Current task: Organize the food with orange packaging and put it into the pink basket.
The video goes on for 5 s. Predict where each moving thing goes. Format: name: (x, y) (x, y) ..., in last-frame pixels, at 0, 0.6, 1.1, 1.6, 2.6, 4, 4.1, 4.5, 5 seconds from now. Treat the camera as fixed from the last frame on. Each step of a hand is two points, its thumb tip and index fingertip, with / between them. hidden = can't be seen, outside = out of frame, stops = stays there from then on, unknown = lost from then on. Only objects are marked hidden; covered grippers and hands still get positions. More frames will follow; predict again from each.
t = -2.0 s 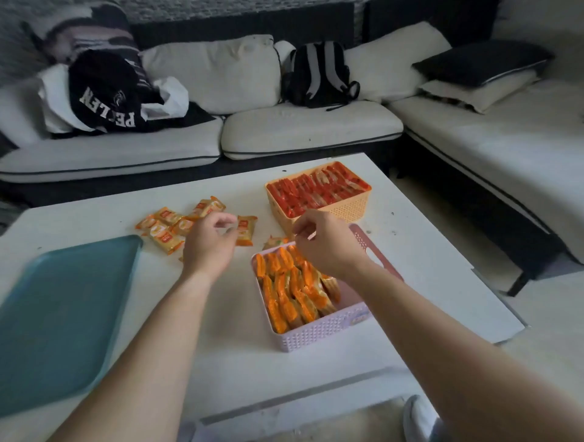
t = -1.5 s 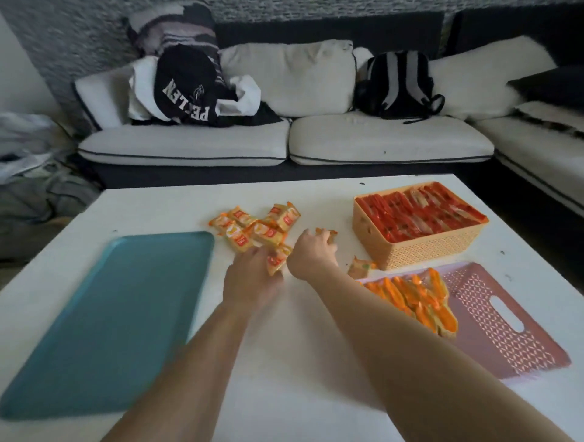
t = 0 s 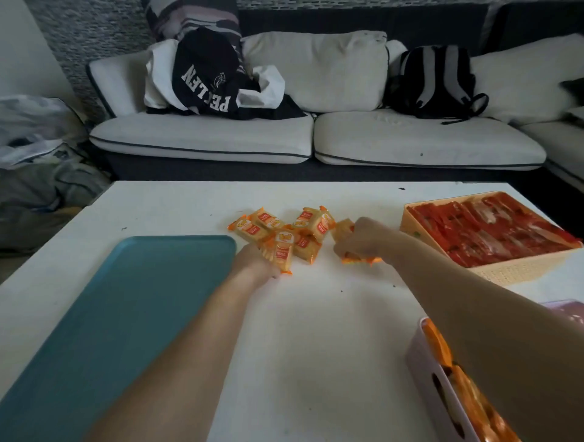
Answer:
bunch of orange snack packets: (281, 235) (291, 245) (315, 300) (298, 296) (280, 268) outside outside hidden hidden
orange snack packet: (345, 235) (302, 221) (339, 238) hidden hidden hidden hidden hidden hidden
orange snack packet: (281, 250) (281, 265) (281, 265) (284, 314) hidden hidden hidden hidden hidden
left hand: (281, 274)/(269, 262) (281, 225)/(281, 231) (289, 277)/(280, 259) (301, 347)/(275, 337) (263, 258)/(277, 261) outside/(582, 319) outside outside outside
right hand: (341, 251)/(352, 246) (310, 232)/(310, 228) (345, 263)/(355, 247) (326, 332)/(328, 302) (273, 271)/(281, 264) outside outside outside outside

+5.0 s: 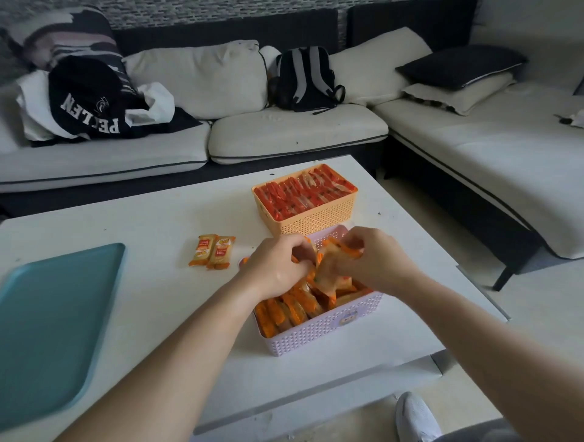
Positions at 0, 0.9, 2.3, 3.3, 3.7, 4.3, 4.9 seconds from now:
left hand: (311, 258)/(317, 253) (307, 291)/(307, 293) (312, 290)/(311, 291) (317, 245)/(312, 246) (317, 239)/(313, 244) (296, 205)/(301, 216) (342, 270)/(331, 256)
right hand: (334, 262)/(341, 250) (323, 267)/(338, 286) (338, 243)/(342, 237) (321, 229)/(318, 226) (327, 232)/(325, 223) (304, 239)/(293, 213) (352, 220)/(349, 210)

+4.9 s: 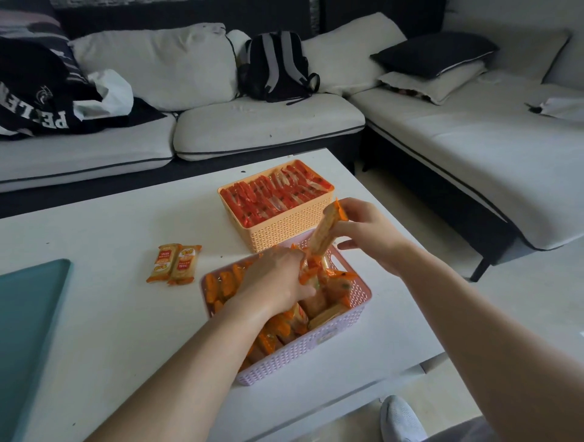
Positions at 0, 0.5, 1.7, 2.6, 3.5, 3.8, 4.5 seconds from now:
left hand: (318, 283)/(307, 267) (294, 265)/(302, 263) (288, 262)/(298, 257) (307, 274)/(310, 266) (312, 264)/(307, 248) (306, 263)/(298, 249) (309, 264)/(301, 249)
right hand: (328, 227)/(324, 215) (339, 233)/(334, 220) (320, 270)/(305, 247) (339, 264)/(325, 254) (330, 299)/(340, 302) (319, 308)/(331, 306) (340, 327)/(329, 307)

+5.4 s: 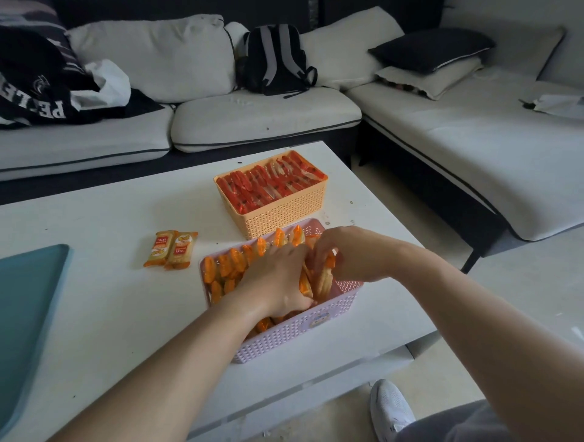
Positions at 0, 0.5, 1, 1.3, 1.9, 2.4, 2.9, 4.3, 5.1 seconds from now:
orange snack packet: (160, 249) (160, 249) (160, 249) (160, 249) (160, 249) (160, 249) (160, 249) (169, 182) (268, 279)
orange snack packet: (181, 250) (181, 250) (181, 250) (181, 250) (181, 250) (181, 250) (181, 250) (203, 181) (276, 249)
left hand: (319, 297)/(311, 265) (314, 275)/(317, 261) (304, 270)/(310, 269) (302, 267)/(310, 267) (315, 267)/(314, 254) (322, 273)/(314, 271) (316, 272)/(315, 271) (185, 198)/(181, 202) (274, 244)/(264, 237)
right hand: (337, 268)/(312, 275) (337, 263)/(327, 253) (311, 230)/(303, 219) (308, 235)/(310, 219) (349, 235)/(336, 241) (329, 256)/(313, 238) (337, 264)/(318, 266) (179, 192)/(199, 191) (276, 257)/(279, 252)

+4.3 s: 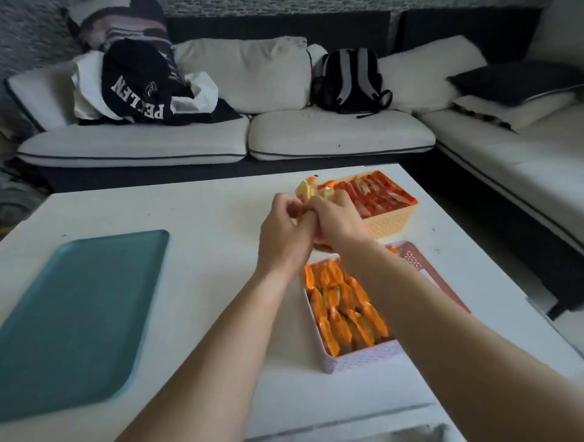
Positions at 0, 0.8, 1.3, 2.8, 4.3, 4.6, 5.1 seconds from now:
orange snack packet: (307, 190) (376, 296) (384, 285) hidden hidden hidden hidden
orange snack packet: (326, 192) (382, 267) (449, 246) (398, 252) (419, 227) (440, 223) (437, 228)
left hand: (312, 206)/(306, 210) (382, 262)/(369, 253) (396, 260)/(395, 247) (391, 273)/(373, 255) (418, 253)/(415, 250) (407, 271)/(416, 265) (422, 289)/(411, 262)
right hand: (306, 201)/(316, 201) (383, 275)/(381, 271) (445, 222)/(446, 212) (390, 247)/(376, 240) (407, 239)/(413, 236) (439, 220)/(432, 227) (434, 227)/(442, 202)

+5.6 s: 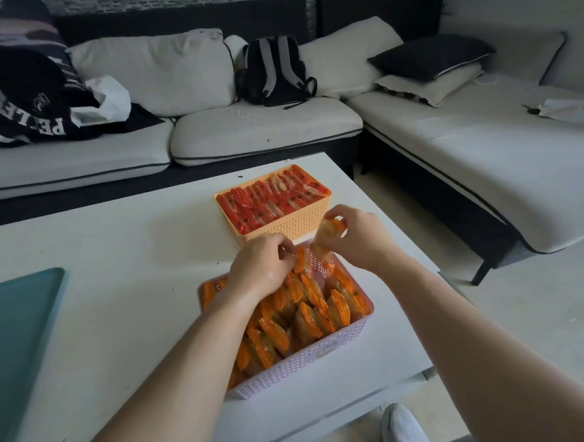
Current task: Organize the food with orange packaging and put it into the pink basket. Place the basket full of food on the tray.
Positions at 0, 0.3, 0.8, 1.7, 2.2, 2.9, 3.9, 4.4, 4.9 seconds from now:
pink perforated basket: (287, 321) (287, 321) (287, 321) (97, 334) outside outside stops
orange basket of red packets: (273, 204) (273, 204) (273, 204) (273, 204) (273, 204) (273, 204) (273, 204) (254, 244) (168, 291)
orange snack packet: (327, 239) (319, 249) hidden hidden hidden hidden hidden hidden hidden
left hand: (294, 251)/(293, 249) (307, 256)/(287, 255) (271, 241)/(260, 240) outside/(12, 346) outside outside (238, 233)/(233, 219) (196, 258)/(200, 268) (8, 331)/(17, 342)
right hand: (321, 231)/(324, 213) (312, 248)/(317, 224) (325, 239)/(328, 232) (155, 300)/(150, 304) outside outside/(15, 293) (259, 252)/(257, 217) (272, 225)/(267, 214) (198, 283)/(201, 308)

